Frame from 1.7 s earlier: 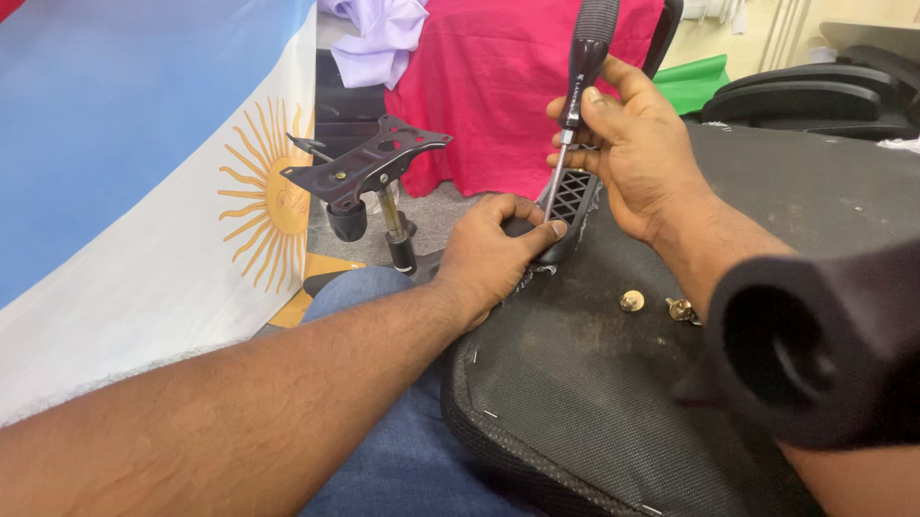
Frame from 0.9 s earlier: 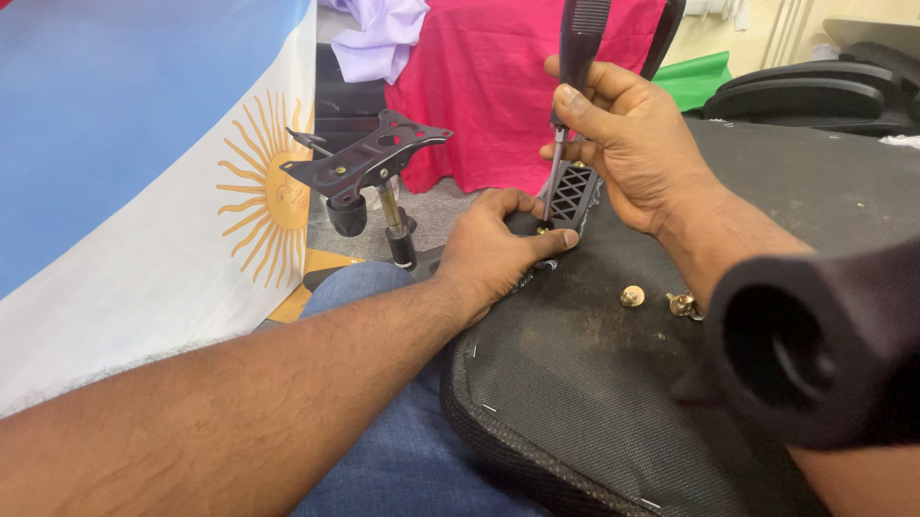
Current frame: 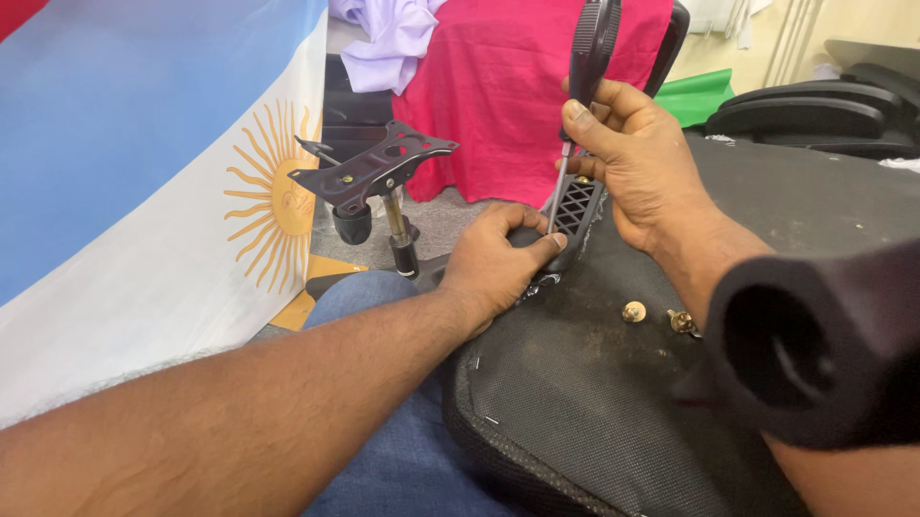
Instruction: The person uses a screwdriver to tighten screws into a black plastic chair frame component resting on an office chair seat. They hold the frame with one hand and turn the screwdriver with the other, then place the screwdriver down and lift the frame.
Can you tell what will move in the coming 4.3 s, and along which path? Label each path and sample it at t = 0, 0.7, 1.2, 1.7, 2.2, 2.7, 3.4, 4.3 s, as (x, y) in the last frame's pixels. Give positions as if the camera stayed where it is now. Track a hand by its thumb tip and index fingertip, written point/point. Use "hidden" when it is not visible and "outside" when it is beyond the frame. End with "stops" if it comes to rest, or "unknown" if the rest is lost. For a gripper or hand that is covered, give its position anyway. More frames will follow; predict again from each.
black-handled screwdriver: (579, 95) (567, 90) (565, 91) (596, 90) (586, 92) (591, 89) (581, 97) (575, 113)
right hand: (566, 108)/(564, 90) (559, 111)/(552, 99) (559, 121)/(557, 104) (575, 115)/(588, 103) (563, 116)/(573, 111) (560, 113)/(571, 95) (575, 106)/(563, 95) (592, 103)/(569, 91)

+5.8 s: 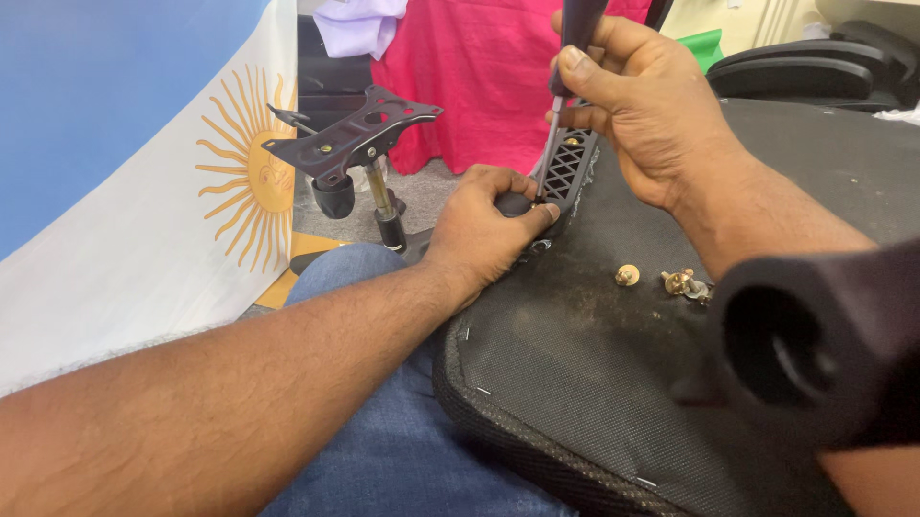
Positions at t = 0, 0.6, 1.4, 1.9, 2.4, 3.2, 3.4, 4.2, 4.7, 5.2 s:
right hand: (559, 53)/(551, 23) (580, 51)/(569, 27) (561, 69)/(565, 29) (575, 55)/(568, 28) (586, 48)/(574, 9) (571, 56)/(550, 41) (554, 56)/(554, 46) (575, 48)/(562, 38) (581, 44)/(568, 19) (584, 44)/(583, 3)

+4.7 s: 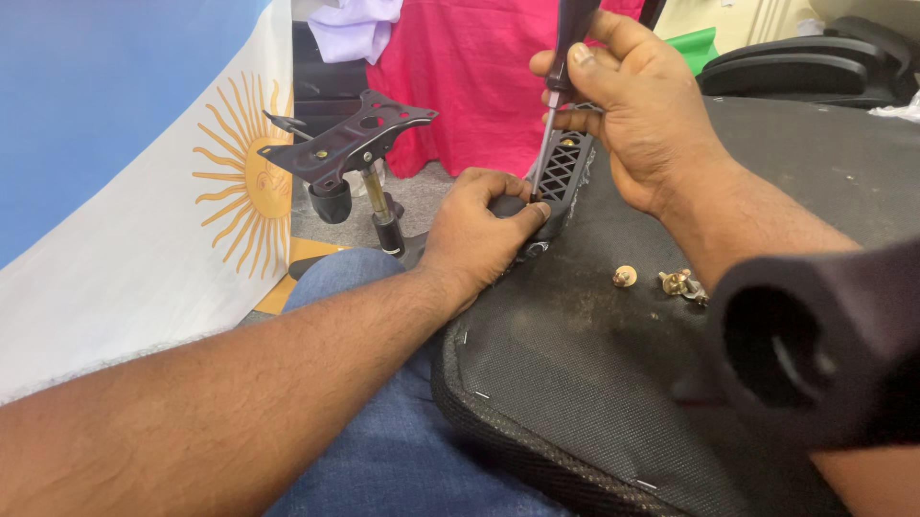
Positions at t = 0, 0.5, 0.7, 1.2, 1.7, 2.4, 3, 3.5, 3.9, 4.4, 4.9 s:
black-handled screwdriver: (563, 63) (566, 63) (569, 61) (577, 62) (567, 63) (560, 61) (544, 40) (548, 34) (565, 34) (563, 37) (574, 34)
right hand: (573, 47)/(559, 22) (575, 46)/(574, 6) (556, 59)/(563, 29) (573, 45)/(555, 33) (576, 48)/(572, 7) (548, 61)/(542, 30) (549, 54)/(546, 21) (529, 62)/(550, 27) (551, 42)/(554, 19) (548, 43)/(550, 11) (552, 42)/(559, 19)

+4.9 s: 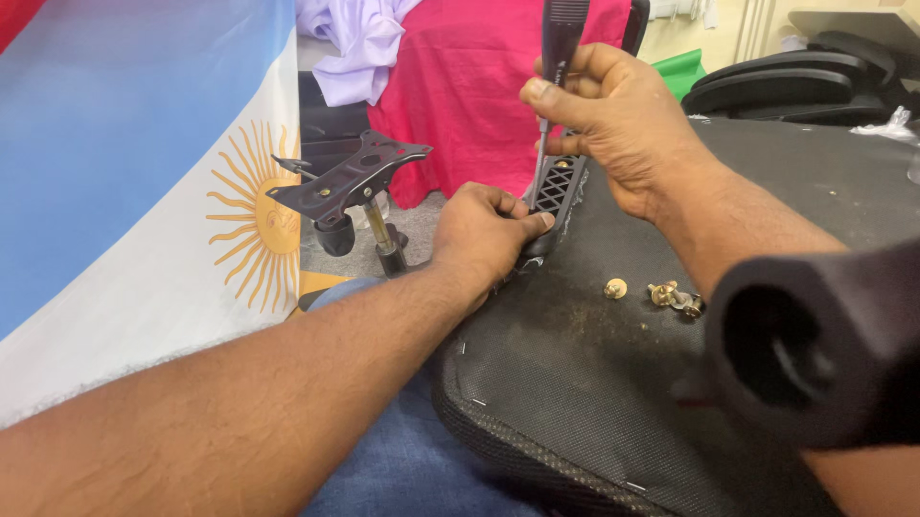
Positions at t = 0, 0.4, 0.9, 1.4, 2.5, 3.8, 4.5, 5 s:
black-handled screwdriver: (552, 80) (544, 93) (539, 93) (545, 95) (532, 89) (538, 90) (547, 82) (635, 71)
long brass screw: (530, 214) (526, 224) (529, 224) (531, 223) (528, 223) (531, 223) (541, 226) (580, 249)
left hand: (547, 226)/(525, 237) (534, 232)/(518, 218) (540, 236)/(519, 228) (549, 233)/(518, 235) (548, 232)/(520, 229) (532, 233)/(525, 224) (548, 233)/(528, 223) (628, 273)/(632, 234)
right hand: (532, 90)/(538, 67) (541, 96)/(533, 76) (534, 95)/(524, 84) (536, 101)/(531, 87) (535, 102)/(531, 71) (536, 103)/(524, 70) (550, 86)/(540, 52) (640, 62)/(627, 47)

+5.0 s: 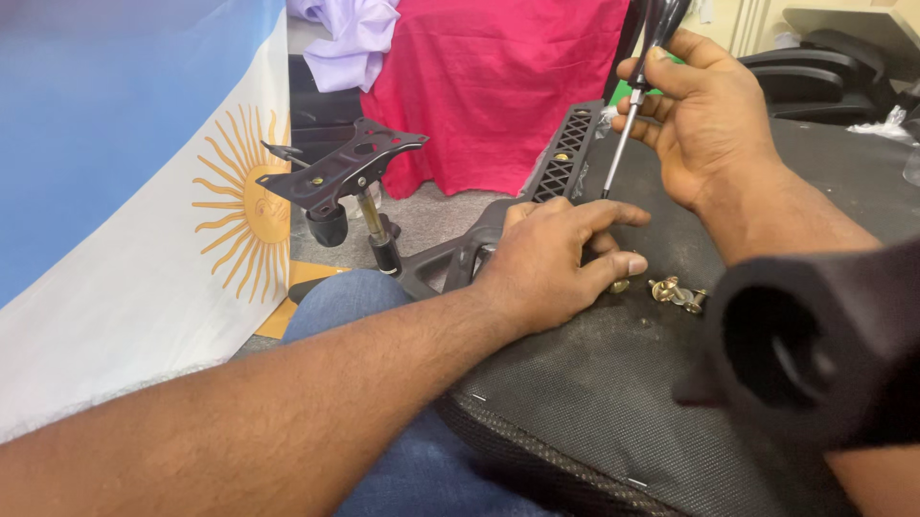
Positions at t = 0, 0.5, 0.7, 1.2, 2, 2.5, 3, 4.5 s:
black-handled screwdriver: (647, 60) (632, 80) (626, 86) (639, 69) (603, 49) (599, 50) (602, 52) (590, 44)
long brass screw: (559, 232) (576, 246) stops
left hand: (634, 269)/(638, 229) (591, 257)/(621, 227) (590, 230)/(602, 200) (576, 206)/(548, 188) (570, 181)/(552, 169) (567, 178)/(572, 156) (566, 175)/(572, 157) (569, 161)/(586, 165)
right hand: (653, 51)/(640, 34) (631, 76)/(628, 57) (627, 82)/(640, 50) (630, 63)/(655, 36) (592, 60)/(612, 23) (587, 59)/(603, 24) (592, 58)/(606, 20) outside

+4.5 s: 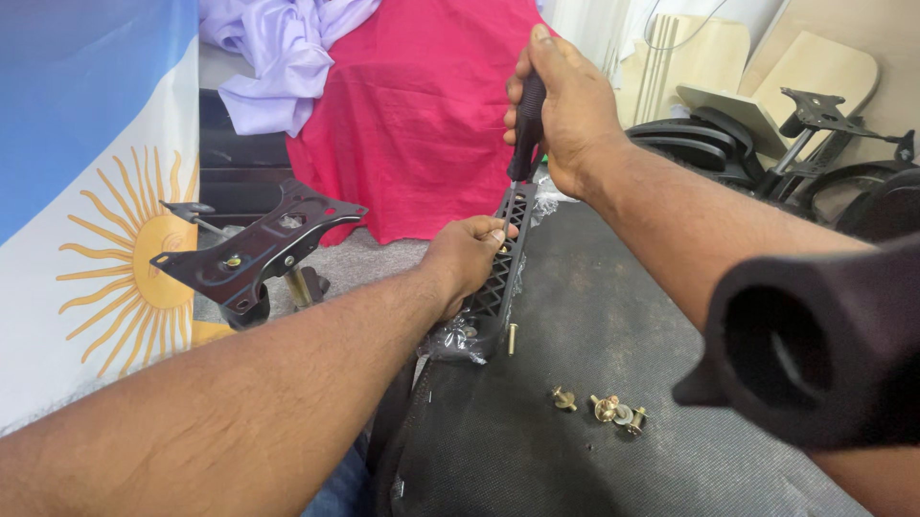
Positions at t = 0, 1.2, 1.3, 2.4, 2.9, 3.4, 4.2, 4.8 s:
black-handled screwdriver: (526, 141) (507, 145) (507, 147) (514, 147) (507, 149) (512, 148) (514, 143) (486, 145)
left hand: (504, 234)/(520, 237) (502, 246)/(516, 241) (507, 242)/(520, 241) (505, 238)/(519, 240) (508, 239)/(514, 239) (507, 248)/(513, 247) (512, 245)/(503, 242) (513, 245)/(492, 244)
right hand: (540, 31)/(523, 71) (510, 35)/(497, 85) (504, 42)/(499, 85) (530, 59)/(513, 88) (509, 71)/(501, 96) (506, 82)/(507, 100) (508, 102)/(508, 112) (474, 157)/(483, 142)

